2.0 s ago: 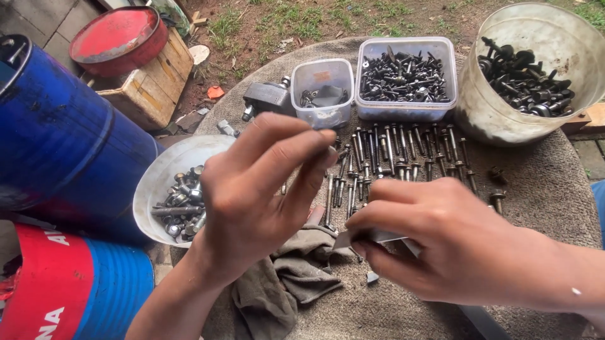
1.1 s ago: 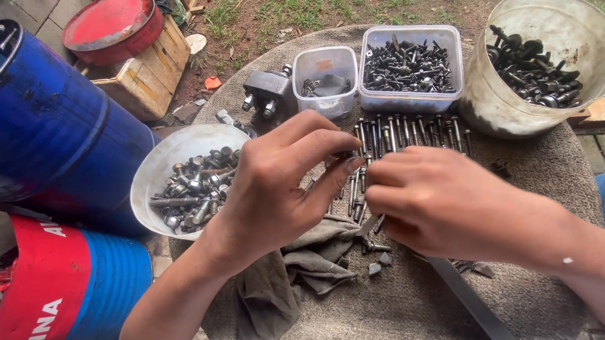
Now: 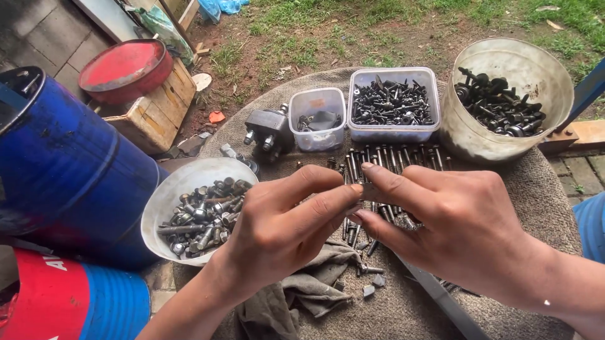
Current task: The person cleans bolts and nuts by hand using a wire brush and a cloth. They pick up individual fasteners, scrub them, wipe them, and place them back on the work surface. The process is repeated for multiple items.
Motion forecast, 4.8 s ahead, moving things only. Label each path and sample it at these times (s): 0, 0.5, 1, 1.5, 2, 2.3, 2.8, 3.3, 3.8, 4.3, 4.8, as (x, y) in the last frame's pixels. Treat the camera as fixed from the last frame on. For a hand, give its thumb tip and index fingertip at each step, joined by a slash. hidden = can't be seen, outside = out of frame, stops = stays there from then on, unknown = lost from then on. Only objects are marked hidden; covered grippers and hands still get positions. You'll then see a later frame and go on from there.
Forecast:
wire brush with dark handle: (437, 291) (437, 291) (437, 291) (437, 291) (437, 291) (437, 291) (437, 291) (437, 291) (441, 287) (437, 279) (449, 156)
flat grey scraper blade: (375, 194) (371, 202) (386, 188) (378, 185) (364, 190) (374, 211) (361, 216) (381, 202) (401, 188) (400, 198) (490, 86)
short steel bolt: (355, 198) (360, 198) (345, 195) (344, 207) (339, 211) (337, 220) stops
left hand: (348, 204)/(357, 185) (353, 208)/(355, 189) (349, 201)/(338, 191) (367, 230)/(355, 189) (346, 222)/(342, 185) (342, 231)/(345, 211) (343, 235)/(354, 209) (344, 230)/(345, 212) (343, 229)/(352, 201) stops
right hand: (357, 212)/(367, 172) (360, 217)/(373, 188) (360, 221)/(381, 188) (365, 217)/(357, 207) (362, 205)/(357, 213) (359, 220)/(368, 221) (366, 222)/(359, 212) (360, 251)/(367, 207) (404, 211)/(418, 206) (398, 244)/(410, 222) (438, 147)/(463, 86)

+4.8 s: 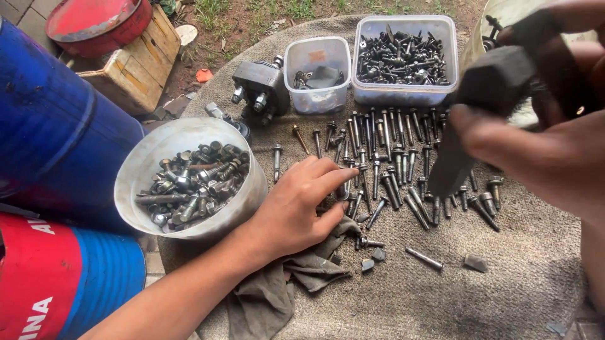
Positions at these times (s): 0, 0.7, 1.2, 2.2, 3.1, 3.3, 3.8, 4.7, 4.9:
wire brush with dark handle: (473, 123) (397, 129) stops
flat grey scraper blade: (539, 33) (339, 84) (387, 164) (371, 186) (372, 188) (371, 188) (371, 190) (370, 184) (371, 184)
short steel bolt: (335, 196) (337, 202) (336, 194) (344, 195) (349, 193) stops
left hand: (344, 203)/(355, 169) (340, 210)/(344, 192) (341, 201)/(350, 183) (347, 202)/(369, 178) (348, 201)/(369, 178) (348, 200)/(369, 178) (351, 201)/(369, 179) (360, 203)/(366, 175) (354, 202)/(370, 172)
right hand: (460, 112)/(502, 33) (343, 149)/(332, 104) (377, 168)/(391, 174) (374, 193)/(373, 182) (374, 194)/(372, 183) (374, 194)/(374, 186) (375, 197)/(376, 190) (374, 192)/(376, 183) (376, 191)/(379, 184)

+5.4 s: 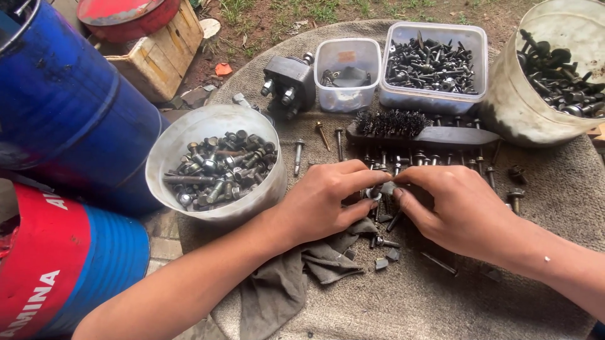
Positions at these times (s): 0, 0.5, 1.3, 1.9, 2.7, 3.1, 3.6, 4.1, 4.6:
short steel bolt: (371, 193) (373, 193) (374, 195) (375, 193) (375, 196) (375, 195) (375, 197) (376, 195) (383, 194)
left hand: (373, 203)/(390, 176) (377, 205)/(385, 182) (370, 196)/(388, 182) (375, 199)/(389, 176) (372, 203)/(390, 177) (375, 201)/(389, 175) (369, 204)/(392, 174) (375, 201)/(393, 172) (378, 198)/(377, 188)
right hand: (396, 194)/(394, 184) (397, 198)/(389, 185) (400, 200)/(392, 183) (398, 203)/(391, 186) (399, 206)/(393, 189) (397, 201)/(393, 185) (399, 203)/(394, 187) (398, 206)/(393, 187) (396, 201)/(393, 186)

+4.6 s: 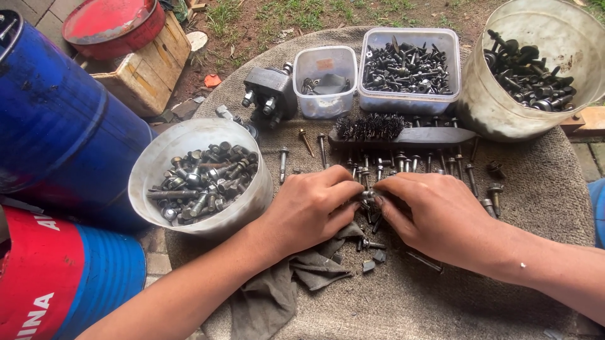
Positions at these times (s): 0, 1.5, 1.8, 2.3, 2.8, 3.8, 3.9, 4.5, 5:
flat grey scraper blade: (377, 195) (371, 192) (372, 191) (371, 194) (364, 223) (379, 233) (376, 229) (381, 235) (383, 188)
left hand: (360, 201)/(359, 191) (354, 202)/(362, 179) (353, 203)/(362, 180) (354, 202)/(362, 178) (353, 196)/(362, 172) stops
right hand: (379, 202)/(376, 188) (380, 204)/(375, 186) (378, 200)/(375, 185) (378, 203)/(374, 187) (386, 234)/(374, 222) (393, 227)/(407, 224) (394, 231)/(400, 222) (393, 236)/(401, 228) (392, 202)/(390, 198)

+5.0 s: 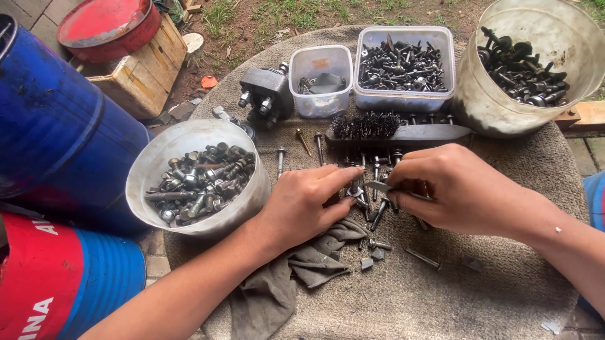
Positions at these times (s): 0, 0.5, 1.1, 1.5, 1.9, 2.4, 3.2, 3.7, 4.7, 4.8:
flat grey scraper blade: (380, 186) (375, 186) (377, 186) (379, 188) (380, 186) (378, 189) (374, 191) (369, 191) stops

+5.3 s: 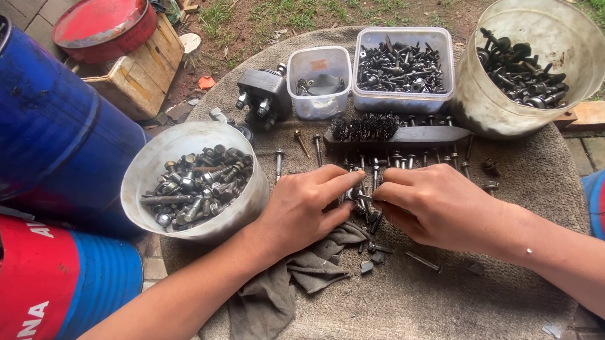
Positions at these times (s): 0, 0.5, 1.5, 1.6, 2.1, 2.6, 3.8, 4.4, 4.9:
flat grey scraper blade: (368, 197) (368, 199) (368, 199) (368, 198) (367, 198) (367, 199) (368, 201) (368, 202) (382, 206)
right hand: (380, 207)/(375, 198) (380, 208)/(375, 199) (381, 207)/(377, 199) (380, 206)/(378, 198) (381, 207)/(375, 197) (380, 207)/(378, 202) (378, 210)/(378, 204) (381, 211)/(382, 206) (386, 210)/(394, 206)

